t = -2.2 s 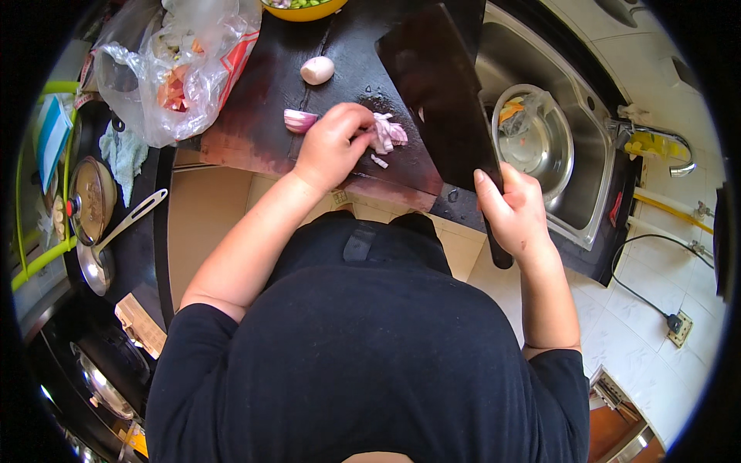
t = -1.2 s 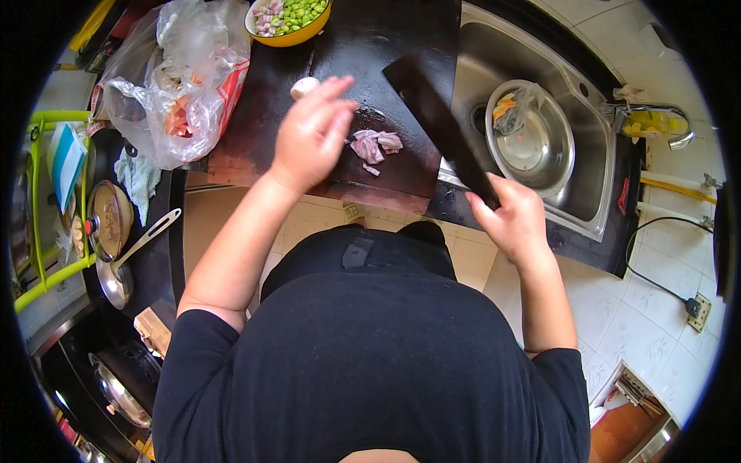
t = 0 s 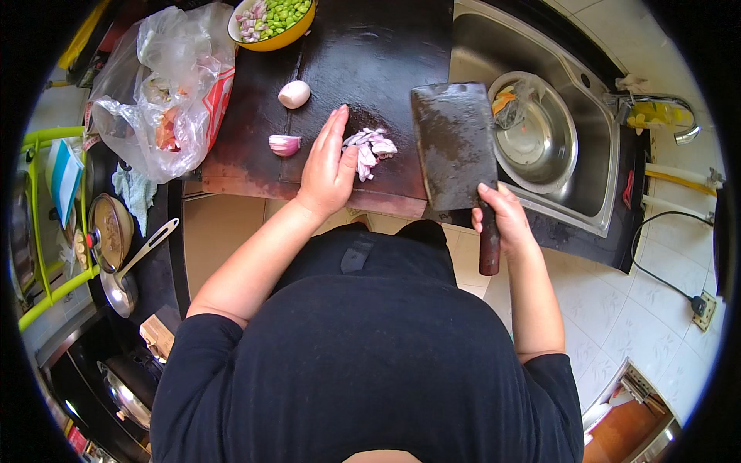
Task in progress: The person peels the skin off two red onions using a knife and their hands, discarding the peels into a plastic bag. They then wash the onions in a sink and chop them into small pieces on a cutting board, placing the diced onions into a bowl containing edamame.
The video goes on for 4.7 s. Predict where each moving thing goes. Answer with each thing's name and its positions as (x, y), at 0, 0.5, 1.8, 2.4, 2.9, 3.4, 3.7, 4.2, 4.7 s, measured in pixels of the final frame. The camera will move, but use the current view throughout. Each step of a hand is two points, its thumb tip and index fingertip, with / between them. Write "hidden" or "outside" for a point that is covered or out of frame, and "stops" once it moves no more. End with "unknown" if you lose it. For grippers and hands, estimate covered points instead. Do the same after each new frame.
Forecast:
cleaver with wooden handle: (459, 156) (398, 163) (459, 105) (463, 114) (478, 124) (475, 128) (468, 125) (481, 134) (480, 133)
pile of chopped red onion: (370, 149) (372, 143) (267, 17) stops
left hand: (355, 148)/(344, 112) (384, 149)/(365, 109) (348, 122)/(346, 113) (341, 178)/(342, 173) (286, 15)/(290, 4) (336, 111)/(335, 106) (331, 96)/(332, 88) (272, 16)/(269, 14) (303, 155)/(298, 137)
right hand: (480, 186)/(474, 189) (411, 202)/(410, 209) (481, 134)/(477, 140) (483, 148)/(474, 153) (496, 153)/(489, 158) (492, 155)/(488, 160) (487, 156)/(480, 158) (499, 161)/(494, 167) (493, 169)/(488, 175)

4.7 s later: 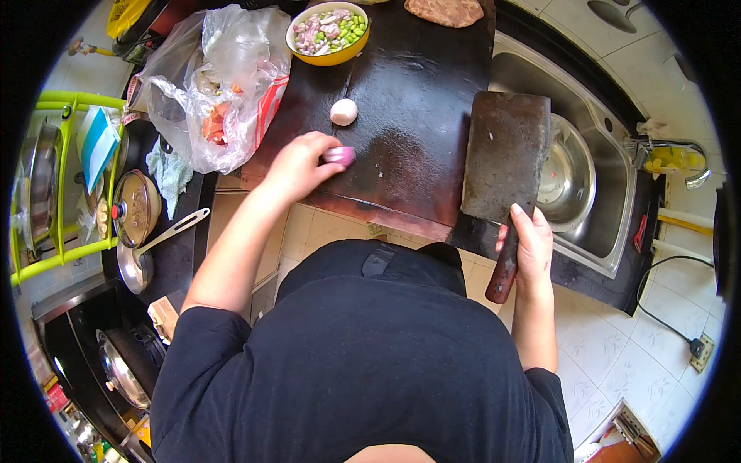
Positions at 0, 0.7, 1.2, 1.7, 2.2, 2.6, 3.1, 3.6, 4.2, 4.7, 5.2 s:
cleaver with wooden handle: (506, 169) (427, 172) (453, 155) (457, 164) (438, 166) (483, 132) (440, 166) (418, 166) (411, 159) (404, 171) (406, 167)
purple onion wedge: (338, 155) (389, 167) (390, 167) (405, 163) (406, 165) (407, 147) hidden hidden hidden (421, 131) (421, 131)
small pale peeled onion: (344, 112) (344, 112) (344, 112) (344, 112) (344, 112) (344, 112) (362, 148) (370, 155) (372, 156) (370, 171) (372, 169)
left hand: (342, 170)/(339, 152) (381, 172)/(377, 166) (380, 178)/(389, 149) (408, 181)/(399, 150) (405, 177)/(402, 158) (407, 150)/(401, 124) (368, 159)/(357, 138) (374, 169)/(362, 153) (374, 167)/(365, 150) (370, 181)/(365, 171) (367, 178)/(366, 161)
right hand: (514, 203)/(509, 208) (460, 226)/(472, 222) (477, 221)/(482, 220) (480, 221)/(485, 222) (466, 206)/(473, 211) (497, 190)/(497, 199) (467, 211)/(473, 212) (453, 220)/(465, 219) (442, 195)/(453, 200) (443, 223)/(454, 222) (448, 219)/(458, 219)

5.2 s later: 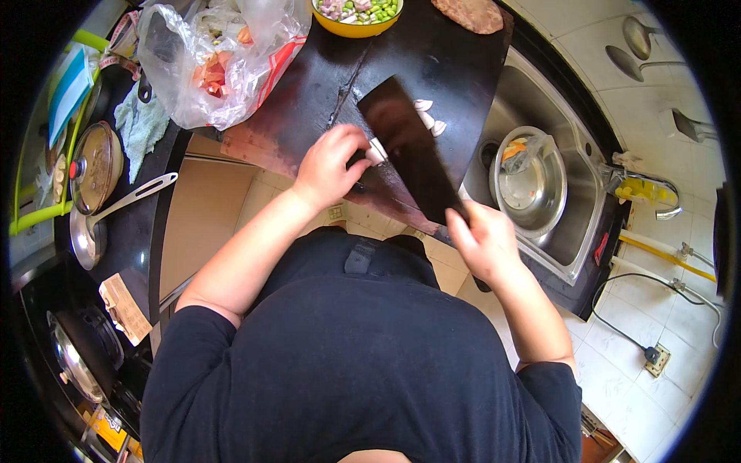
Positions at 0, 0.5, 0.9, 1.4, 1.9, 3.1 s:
cleaver with wooden handle: (415, 156) (421, 161) (400, 158) (486, 154) (420, 177) (430, 148)
small pale peeled onion: (375, 152) (380, 153) (381, 152) (409, 132) (355, 141) (358, 140)
left hand: (364, 160)/(369, 142) (374, 165)/(367, 146) (374, 164)/(369, 151) (407, 130)/(400, 113) (353, 156)/(351, 136) (351, 155)/(353, 126)
right hand: (451, 215)/(457, 216) (452, 217)/(456, 219) (429, 211)/(441, 214) (497, 211)/(494, 223) (448, 226)/(453, 229) (459, 207)/(464, 207)

